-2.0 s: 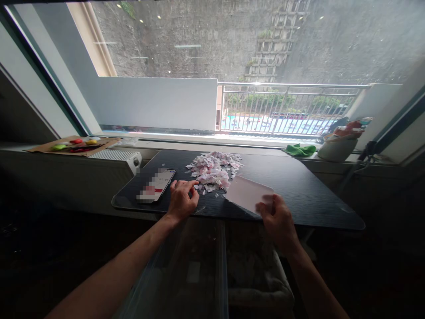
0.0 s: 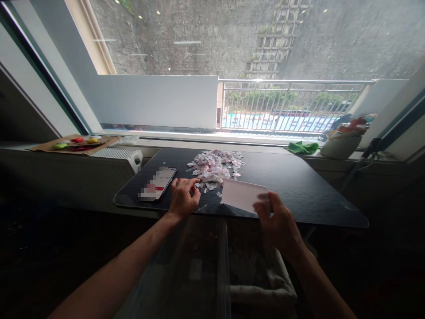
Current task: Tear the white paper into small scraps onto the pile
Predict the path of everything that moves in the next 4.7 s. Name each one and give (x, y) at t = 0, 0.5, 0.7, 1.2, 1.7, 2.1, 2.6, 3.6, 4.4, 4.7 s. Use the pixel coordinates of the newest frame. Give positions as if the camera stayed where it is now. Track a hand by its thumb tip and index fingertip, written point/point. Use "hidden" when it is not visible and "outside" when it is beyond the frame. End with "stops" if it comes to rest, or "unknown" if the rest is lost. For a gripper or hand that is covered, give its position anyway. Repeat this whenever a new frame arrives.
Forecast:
white flat rectangular scraper card: (244, 197) (265, 200) (266, 193) (260, 202) (274, 204) (277, 207) (260, 193) (241, 191) (236, 200) (235, 200)
left hand: (196, 189)/(201, 182) (197, 189)/(201, 183) (197, 190)/(201, 183) (197, 189)/(200, 182) (222, 204)/(233, 199) (234, 206)/(247, 209) (201, 201)/(209, 199) (193, 196)/(198, 193) (191, 194)/(197, 187) (192, 194)/(197, 186)
right hand: (260, 203)/(259, 197) (279, 205)/(279, 199) (280, 202)/(282, 196) (274, 211)/(274, 203) (291, 213)/(291, 206) (295, 217)/(296, 210) (272, 202)/(273, 195) (251, 198)/(253, 193) (246, 205)/(246, 194) (246, 205)/(246, 194)

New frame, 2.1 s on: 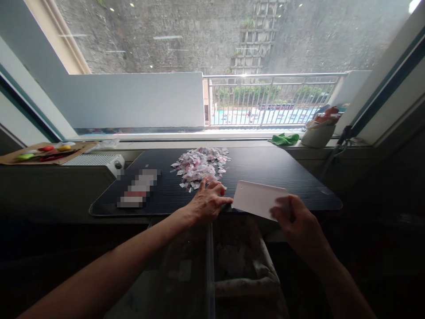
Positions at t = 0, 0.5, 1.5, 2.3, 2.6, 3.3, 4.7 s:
white flat rectangular scraper card: (260, 199) (243, 187) (225, 187) (221, 196) (221, 196) (217, 196) (217, 192)
left hand: (220, 203)/(233, 204) (186, 201)/(194, 198) (178, 197)/(183, 194) (176, 196)/(182, 188) stops
right hand: (276, 207)/(276, 200) (254, 194)/(255, 188) (235, 193)/(237, 187) (231, 200)/(232, 189) (231, 200)/(231, 189) (228, 199)/(227, 189) (228, 195)/(227, 185)

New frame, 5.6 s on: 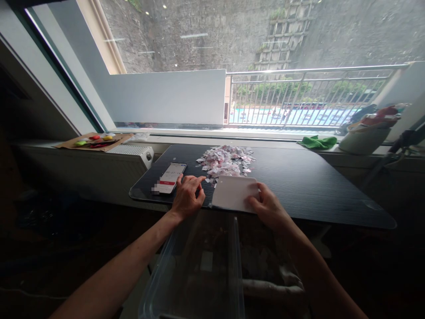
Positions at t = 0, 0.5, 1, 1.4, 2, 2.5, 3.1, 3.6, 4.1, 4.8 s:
white flat rectangular scraper card: (236, 194) (266, 184) (266, 188) (270, 191) (274, 193) (270, 183) (276, 179) stops
left hand: (201, 189)/(206, 179) (201, 190)/(206, 180) (201, 189)/(206, 180) (201, 189)/(205, 180) (201, 189)/(206, 179) (213, 189)/(218, 182) (243, 191)/(243, 190) (239, 184)/(239, 187) (230, 189)/(238, 186) (240, 203)/(244, 205)
right hand: (248, 197)/(246, 188) (280, 191)/(280, 181) (277, 191)/(273, 182) (280, 193)/(277, 185) (287, 195)/(283, 185) (284, 187)/(281, 179) (289, 186)/(289, 176) stops

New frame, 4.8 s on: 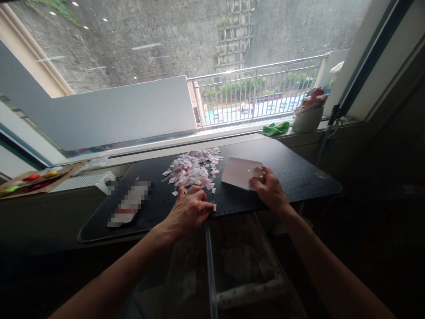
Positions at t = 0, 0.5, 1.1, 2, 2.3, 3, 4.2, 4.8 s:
white flat rectangular scraper card: (242, 175) (242, 175) (237, 183) (226, 194) (226, 190) (217, 193) (219, 188) (229, 181)
left hand: (210, 210)/(215, 210) (209, 199)/(210, 204) (205, 210)/(210, 208) (198, 211)/(203, 209) (191, 218)/(199, 212) (191, 217)/(198, 213) (191, 214)/(197, 209) (197, 207)/(205, 199)
right hand: (253, 179)/(253, 170) (253, 179)/(253, 171) (247, 188)/(247, 178) (240, 198)/(238, 186) (240, 193)/(236, 182) (234, 196)/(228, 185) (235, 190)/(229, 180) (244, 184)/(239, 173)

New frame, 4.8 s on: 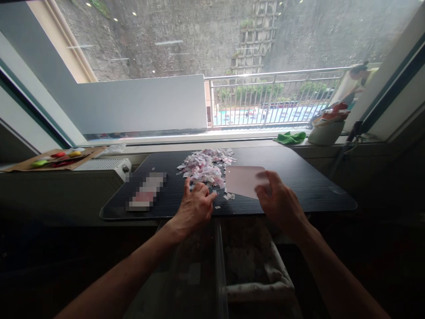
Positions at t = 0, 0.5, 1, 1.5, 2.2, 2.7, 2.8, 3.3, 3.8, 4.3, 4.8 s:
white flat rectangular scraper card: (246, 182) (257, 182) (255, 195) (258, 193) (244, 181) (237, 190) (242, 191) (234, 187) (232, 193) (230, 195) (224, 195)
left hand: (211, 202)/(217, 195) (199, 196)/(204, 192) (196, 195)/(200, 187) (197, 196)/(201, 187) (197, 197)/(200, 186) (196, 197)/(201, 185) (196, 196)/(201, 185) (184, 190)/(187, 179) (184, 193)/(188, 182) stops
right hand: (260, 186)/(256, 175) (270, 185)/(269, 178) (266, 196)/(262, 190) (269, 195)/(266, 187) (256, 185)/(254, 177) (251, 192)/(249, 185) (258, 194)/(256, 187) (245, 191)/(243, 183) (243, 196)/(242, 187) (239, 198)/(238, 189) (236, 196)/(234, 188)

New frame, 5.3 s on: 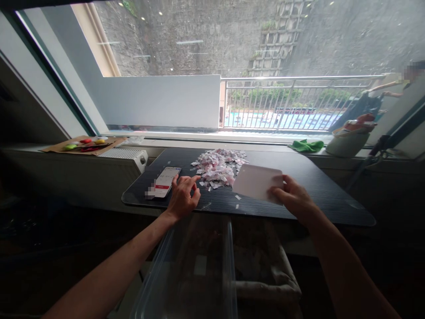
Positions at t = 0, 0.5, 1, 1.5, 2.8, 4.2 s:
white flat rectangular scraper card: (258, 183) (262, 189) (265, 195) (259, 184) (256, 192) (259, 198)
left hand: (197, 189)/(201, 179) (196, 188)/(199, 179) (225, 203)/(228, 203) (224, 202)/(228, 201) stops
right hand: (269, 189)/(269, 181) (275, 193)/(273, 185) (276, 198)/(273, 189) (271, 189)/(270, 181) (267, 198)/(265, 192) (269, 202)/(266, 194)

